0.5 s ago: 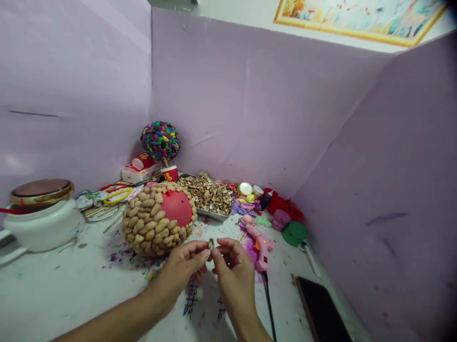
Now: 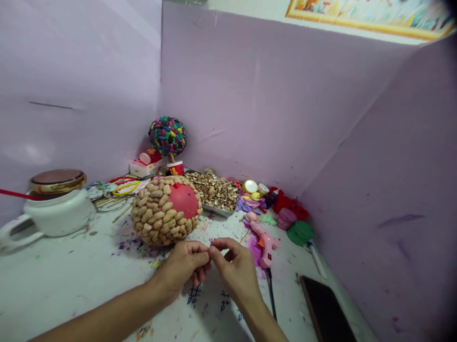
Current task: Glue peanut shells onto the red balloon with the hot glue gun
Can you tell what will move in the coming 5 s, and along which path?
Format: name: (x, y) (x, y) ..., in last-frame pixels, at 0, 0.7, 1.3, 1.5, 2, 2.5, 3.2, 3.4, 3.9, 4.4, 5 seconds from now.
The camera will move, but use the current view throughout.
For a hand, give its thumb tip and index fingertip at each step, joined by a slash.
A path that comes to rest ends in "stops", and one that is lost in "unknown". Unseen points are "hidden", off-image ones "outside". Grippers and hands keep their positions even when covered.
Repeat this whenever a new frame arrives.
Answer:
pink hot glue gun: (266, 243) (266, 243) (271, 232) (272, 229) (274, 222) (266, 229) (260, 241) (261, 242) (257, 242) (271, 235) (255, 244)
peanut shell: (210, 249) (215, 250) (213, 249) (212, 246) (210, 241) (211, 233) (216, 238) (218, 242) (217, 234) (215, 238) (210, 234)
left hand: (216, 253)/(210, 263) (215, 254)/(218, 263) (214, 255)/(216, 261) (211, 252)/(214, 258) (210, 247)/(212, 251) (213, 238)/(214, 243) (214, 243)/(217, 245) (215, 247)/(218, 249) (215, 246)/(219, 249) (215, 242)/(217, 247) (208, 238)/(211, 243)
right hand: (212, 247)/(211, 244) (240, 237)/(242, 237) unknown

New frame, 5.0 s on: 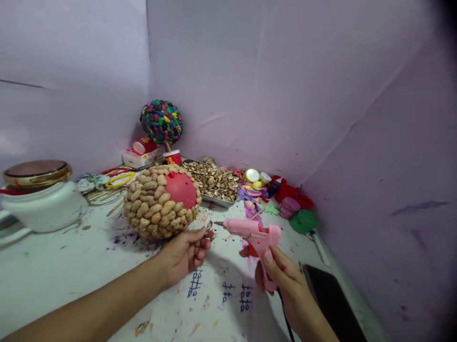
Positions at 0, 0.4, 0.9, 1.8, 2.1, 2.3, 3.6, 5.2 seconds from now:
pink hot glue gun: (258, 237) (250, 239) (249, 239) (252, 239) (252, 238) (252, 239) (252, 230) (244, 219)
peanut shell: (209, 226) (211, 228) (212, 228) (212, 228) (212, 228) (212, 228) (227, 236) (251, 235)
left hand: (207, 230)/(211, 235) (207, 230)/(210, 237) (208, 230)/(211, 238) (208, 231)/(212, 239) (209, 231)/(211, 239) (208, 231)/(212, 239) (230, 242)/(232, 246) (258, 244)/(253, 245)
right hand: (263, 250)/(247, 254) (253, 252)/(244, 264) (250, 251)/(244, 265) (253, 252)/(248, 265) (253, 252)/(249, 266) (253, 252)/(250, 266) (249, 252)/(242, 234) unknown

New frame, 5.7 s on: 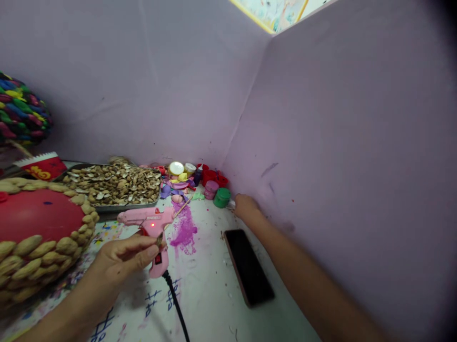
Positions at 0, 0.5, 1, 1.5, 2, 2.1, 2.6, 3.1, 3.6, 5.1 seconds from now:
pink hot glue gun: (152, 223) (152, 223) (146, 229) (150, 230) (154, 236) (160, 240) (163, 249) (164, 252) (166, 256) (168, 249)
peanut shell: (159, 241) (158, 243) (151, 249) (152, 253) (157, 268) (162, 273) (168, 286) (170, 290) (171, 294) (173, 282)
long translucent glue stick: (233, 203) (244, 195) (221, 234) (218, 239) (218, 245) (217, 251) (217, 254) (220, 261) (225, 263) (229, 266)
left hand: (161, 247)/(161, 252) (158, 248)/(160, 253) (152, 254)/(159, 254) (152, 258)/(159, 259) (157, 272)/(160, 278) (161, 278)/(163, 284) (166, 291)/(171, 296) (166, 293)/(172, 303) (169, 297)/(173, 308) (170, 284)/(168, 299)
right hand: (233, 206)/(234, 201) (247, 205)/(246, 202) (232, 243)/(226, 239) (226, 247)/(220, 239) (221, 247)/(213, 243) (215, 249)/(208, 248) (212, 255)/(204, 254) (203, 262)/(199, 256) (206, 262)/(198, 264) (202, 263)/(197, 259)

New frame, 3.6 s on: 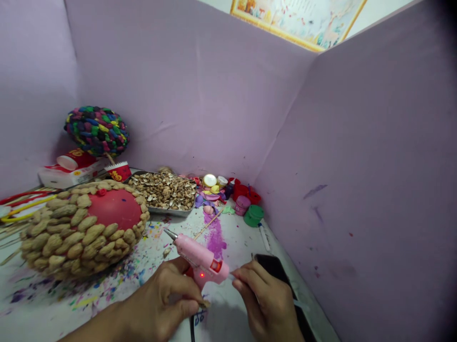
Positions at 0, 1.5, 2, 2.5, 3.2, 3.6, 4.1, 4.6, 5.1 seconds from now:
pink hot glue gun: (202, 264) (203, 257) (202, 239) (207, 243) (218, 252) (209, 261) (209, 262) (211, 259) (211, 259)
peanut shell: (204, 305) (206, 293) (195, 272) (186, 254) (165, 246) stops
long translucent glue stick: (261, 290) (266, 295) (257, 249) (261, 258) (283, 259) (276, 271) (277, 273) (280, 274) (283, 273)
left hand: (203, 307)/(204, 321) (203, 294)/(200, 309) unknown
right hand: (239, 282)/(230, 282) (236, 282)/(231, 276) (209, 254)/(192, 247) (217, 247)/(200, 249) (224, 257)/(203, 273) (213, 268)/(201, 292) (212, 272)/(204, 294) (212, 269)/(203, 291) (214, 270)/(206, 290)

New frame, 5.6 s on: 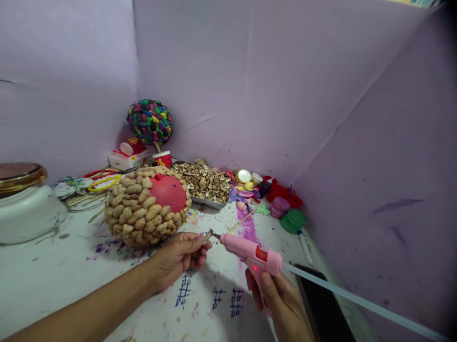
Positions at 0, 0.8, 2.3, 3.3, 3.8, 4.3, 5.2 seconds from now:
pink hot glue gun: (255, 258) (252, 262) (253, 264) (252, 265) (252, 265) (254, 264) (257, 226)
long translucent glue stick: (356, 299) (352, 299) (357, 293) (355, 291) (355, 291) (357, 293) (316, 248)
left hand: (208, 238)/(208, 248) (209, 239)/(208, 252) (207, 238)/(201, 244) (207, 242)/(203, 239) (207, 241)/(202, 239) (208, 241)/(201, 241) (208, 245)/(201, 248)
right hand: (259, 272)/(250, 293) (256, 274)/(246, 294) (257, 274)/(248, 298) (256, 277)/(248, 301) (256, 276)/(249, 300) (257, 275)/(246, 289) (256, 226)/(255, 235)

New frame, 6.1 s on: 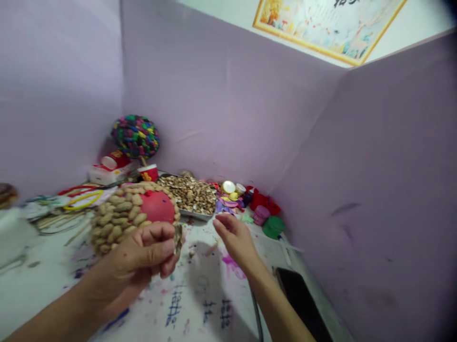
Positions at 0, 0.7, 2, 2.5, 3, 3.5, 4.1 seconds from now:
red balloon covered with peanut shells: (134, 217) hidden (129, 260) (127, 261) (128, 261) (129, 260) (134, 259)
peanut shell: (178, 238) (87, 186) (98, 266) (98, 270) (107, 266) hidden hidden
left hand: (175, 243)/(174, 245) (91, 189)/(88, 192) (76, 277)/(89, 278) (81, 288)/(95, 289) (91, 280)/(112, 280) (93, 282)/(120, 266) (105, 262)/(123, 263)

